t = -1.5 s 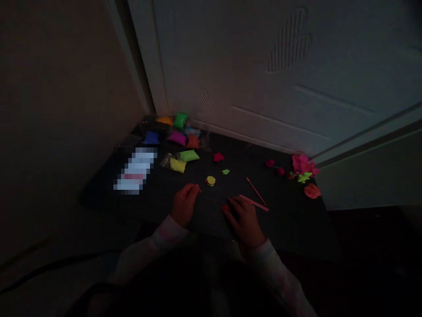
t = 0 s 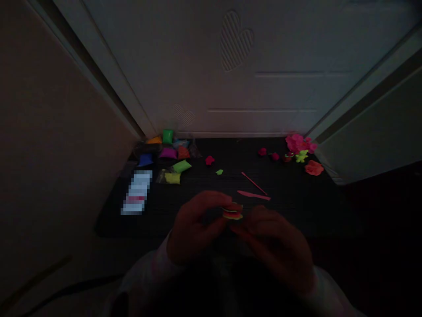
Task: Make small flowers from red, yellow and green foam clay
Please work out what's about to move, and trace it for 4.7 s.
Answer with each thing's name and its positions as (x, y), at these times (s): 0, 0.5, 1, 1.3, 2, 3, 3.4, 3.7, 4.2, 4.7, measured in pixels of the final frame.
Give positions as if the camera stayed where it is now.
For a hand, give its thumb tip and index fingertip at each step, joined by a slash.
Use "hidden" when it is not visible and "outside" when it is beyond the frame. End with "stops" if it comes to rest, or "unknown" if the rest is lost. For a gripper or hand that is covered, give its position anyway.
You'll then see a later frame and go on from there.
layered yellow and green clay stack: (232, 212) (237, 220) (241, 222) (241, 226) (233, 225) (234, 237) (212, 193) (210, 191) (208, 187) (208, 187)
orange-red clay disc: (236, 226) (243, 233) (249, 234) (250, 234) (243, 229) (241, 221) (236, 199) (230, 198) (226, 203) (227, 211)
left hand: (227, 217)/(232, 203) (230, 226)/(240, 216) (225, 234)/(242, 222) (228, 234)/(236, 220) (228, 232)/(230, 207) (228, 248)/(237, 231) (208, 198)/(216, 186) (209, 188)/(216, 182) (223, 203)/(223, 192) (228, 216)/(226, 206)
right hand: (244, 239)/(245, 235) (249, 236)/(247, 231) (251, 235)/(252, 231) (253, 235)/(253, 232) (253, 236)/(243, 232) (249, 222)/(243, 215) (240, 205)/(237, 199) (234, 205)/(231, 200) (233, 212)/(228, 208) (230, 218)/(226, 211)

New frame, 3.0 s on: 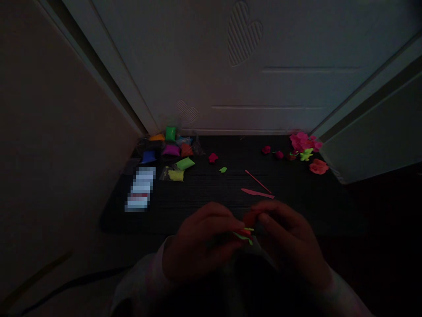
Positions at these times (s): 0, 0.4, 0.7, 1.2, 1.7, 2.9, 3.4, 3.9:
layered yellow and green clay stack: (244, 234) (217, 190) (215, 188) (212, 185) stops
orange-red clay disc: (250, 218) (242, 197) (235, 196) (232, 200) (233, 208) (235, 181) stops
left hand: (236, 245)/(248, 228) (213, 195)/(221, 183) (213, 186)/(220, 179) (229, 200)/(228, 190) (234, 214)/(231, 203) (224, 210)/(224, 203) (225, 207)/(225, 200) (217, 200)/(217, 195)
right hand: (258, 219)/(251, 212) (246, 202)/(243, 196) (238, 203)/(236, 198) (238, 210)/(233, 205) (236, 216)/(231, 208) (235, 183)/(231, 177) (229, 207)/(226, 204) (225, 209)/(225, 209)

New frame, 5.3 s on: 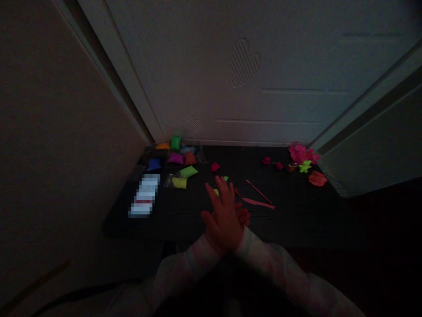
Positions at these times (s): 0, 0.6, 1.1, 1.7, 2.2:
orange-red clay disc: (237, 191) (237, 192) (247, 212) (240, 207) hidden
left hand: (223, 202)/(242, 203) (230, 205)/(232, 209) (237, 193)/(237, 200) (233, 193)/(247, 199) (229, 195)/(241, 198)
right hand: (198, 218)/(202, 190) (237, 192)/(237, 196) (241, 215)/(241, 219) (245, 209)/(242, 208) (240, 215)/(236, 211)

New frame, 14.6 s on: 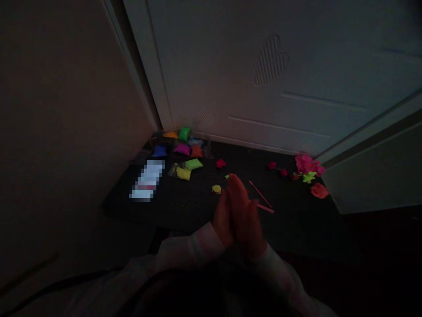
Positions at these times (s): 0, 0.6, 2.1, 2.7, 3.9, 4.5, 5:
orange-red clay disc: hidden (253, 215) (227, 205) (230, 205) (222, 189) (217, 189) (217, 189)

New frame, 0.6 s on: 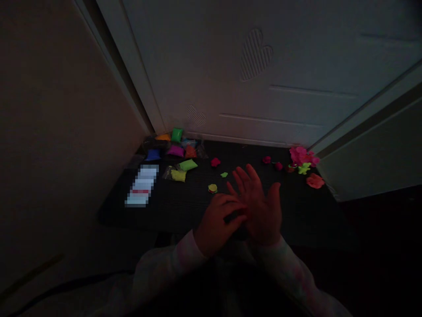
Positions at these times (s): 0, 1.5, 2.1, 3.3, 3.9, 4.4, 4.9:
orange-red clay disc: (247, 212) (222, 204) (225, 204) (218, 188) (213, 188) stops
left hand: (247, 218)/(251, 209) (220, 200)/(224, 202) (224, 209)/(225, 207) (199, 193)/(200, 190) stops
right hand: (279, 182)/(249, 167) (226, 209)/(223, 208) (226, 209)/(223, 206) (221, 186)/(220, 190) (215, 185)/(215, 188) stops

